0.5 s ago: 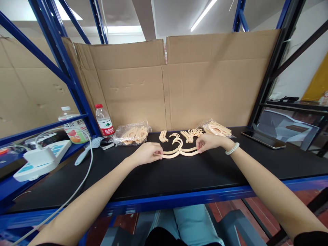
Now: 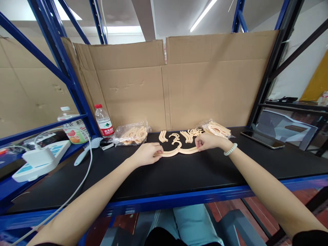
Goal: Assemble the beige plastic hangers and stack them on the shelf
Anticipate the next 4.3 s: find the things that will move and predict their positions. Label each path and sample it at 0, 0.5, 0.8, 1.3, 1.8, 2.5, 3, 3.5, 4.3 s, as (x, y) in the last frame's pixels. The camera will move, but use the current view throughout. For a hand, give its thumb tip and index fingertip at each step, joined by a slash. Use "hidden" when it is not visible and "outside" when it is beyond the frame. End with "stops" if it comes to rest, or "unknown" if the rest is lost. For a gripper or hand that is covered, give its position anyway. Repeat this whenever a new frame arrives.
left hand: (159, 155)/(161, 155) (162, 156)/(166, 153) (160, 154)/(164, 154) (158, 152)/(163, 153) (159, 150)/(163, 151) (157, 151)/(163, 152) (157, 151)/(162, 151) (152, 151)/(160, 145) (156, 151)/(158, 150)
right hand: (200, 150)/(200, 149) (202, 151)/(196, 146) (201, 151)/(199, 150) (200, 150)/(198, 150) (200, 148)/(198, 149) (200, 149)/(198, 149) (200, 148)/(198, 149) (201, 147)/(193, 143) (202, 148)/(197, 147)

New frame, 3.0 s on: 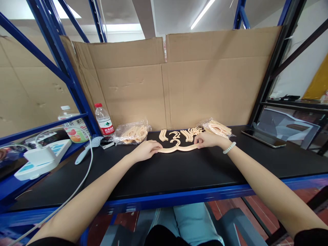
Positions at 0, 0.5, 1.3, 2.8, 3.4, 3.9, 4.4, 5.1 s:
left hand: (157, 150)/(163, 150) (152, 149)/(160, 144) (156, 150)/(158, 149) (155, 151)/(159, 148) (155, 150)/(158, 149) (155, 148)/(158, 147) (155, 147)/(158, 146) (159, 136)/(160, 135)
right hand: (200, 147)/(198, 148) (201, 146)/(194, 142) (202, 147)/(197, 146) (202, 147)/(198, 147) (202, 147)/(197, 146) (200, 146)/(196, 144) (200, 143)/(196, 144) (174, 136)/(177, 137)

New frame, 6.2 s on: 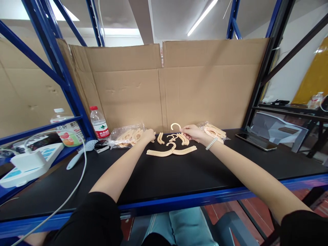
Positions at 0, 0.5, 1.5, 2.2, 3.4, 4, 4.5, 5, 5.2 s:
beige plastic hanger hook: (177, 125) (183, 129) (183, 142) stops
beige plastic hanger arm: (153, 135) (157, 141) (161, 153) (162, 154) (161, 155) (163, 154) (161, 153) (160, 150) (159, 149)
left hand: (158, 136)/(155, 135) (168, 148)/(165, 146) (169, 156)/(168, 155) (170, 156)/(168, 155) (170, 157)/(167, 158) (170, 158)/(166, 156) (170, 158)/(165, 155) (172, 156)/(166, 154) (171, 154)/(166, 152)
right hand: (177, 130)/(185, 134) (181, 142)/(184, 143) (180, 156)/(180, 155) (180, 156)/(180, 154) (178, 157)/(180, 155) (177, 158)/(180, 156) (176, 158)/(180, 156) (176, 156)/(181, 154) (176, 155)/(180, 154)

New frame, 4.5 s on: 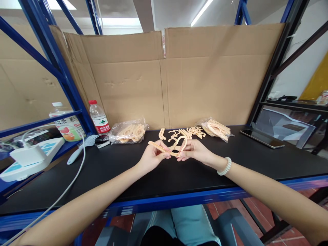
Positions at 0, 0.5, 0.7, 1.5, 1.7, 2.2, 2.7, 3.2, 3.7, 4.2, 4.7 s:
beige plastic hanger hook: (184, 139) (185, 139) (186, 138) (179, 137) (175, 140) (176, 139) (173, 140) (168, 138) (170, 136) (171, 137) (169, 143)
beige plastic hanger arm: (162, 149) (161, 146) (160, 145) (158, 146) (159, 147) (157, 144) (157, 144) (156, 143) stops
left hand: (172, 154)/(167, 152) (173, 153)/(167, 150) (173, 151)/(167, 149) (176, 153)/(174, 151) (178, 157)/(176, 155) (177, 157)/(176, 156) (176, 155)/(173, 154) (174, 151)/(169, 151) stops
right hand: (178, 155)/(182, 153) (178, 153)/(183, 151) (178, 152)/(183, 150) (178, 145)/(180, 149) (177, 147)/(179, 152) (177, 147)/(181, 152) (186, 133)/(187, 135) (185, 138)/(184, 141) (189, 126)/(188, 127) (182, 143)/(181, 130) (176, 152)/(173, 149)

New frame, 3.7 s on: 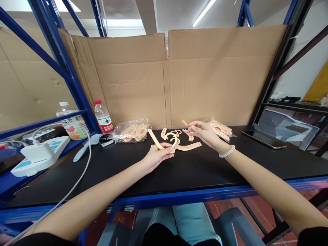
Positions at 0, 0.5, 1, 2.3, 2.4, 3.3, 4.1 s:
beige plastic hanger hook: (173, 135) (174, 137) (171, 142) (171, 146) (171, 146) (167, 137) (163, 131)
beige plastic hanger arm: (187, 126) (182, 128) (186, 137) (185, 137) (185, 137) (182, 135) (185, 140)
left hand: (176, 148)/(174, 148) (176, 150)/(174, 149) (176, 152)/(173, 150) (175, 155)/(173, 152) (175, 155)/(173, 152) (172, 147)/(170, 145) (168, 141)/(162, 142)
right hand: (192, 125)/(190, 127) (184, 142)/(183, 130) (178, 151)/(176, 148) (179, 154)/(175, 150) (179, 154)/(176, 151) (172, 148)/(173, 145) (187, 139)/(190, 137)

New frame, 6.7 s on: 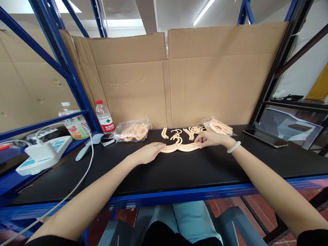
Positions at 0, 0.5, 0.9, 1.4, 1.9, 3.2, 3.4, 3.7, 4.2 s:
left hand: (161, 150)/(166, 146) (159, 149)/(167, 146) (163, 149)/(167, 146) (162, 151)/(167, 146) (162, 152)/(166, 145) (150, 139)/(154, 139) (151, 139)/(153, 138) (151, 135)/(152, 135) (150, 136)/(152, 135)
right hand: (199, 148)/(196, 145) (199, 147)/(197, 145) (199, 146)/(196, 144) (199, 147)/(198, 146) (195, 140)/(196, 140) (203, 122)/(205, 122) stops

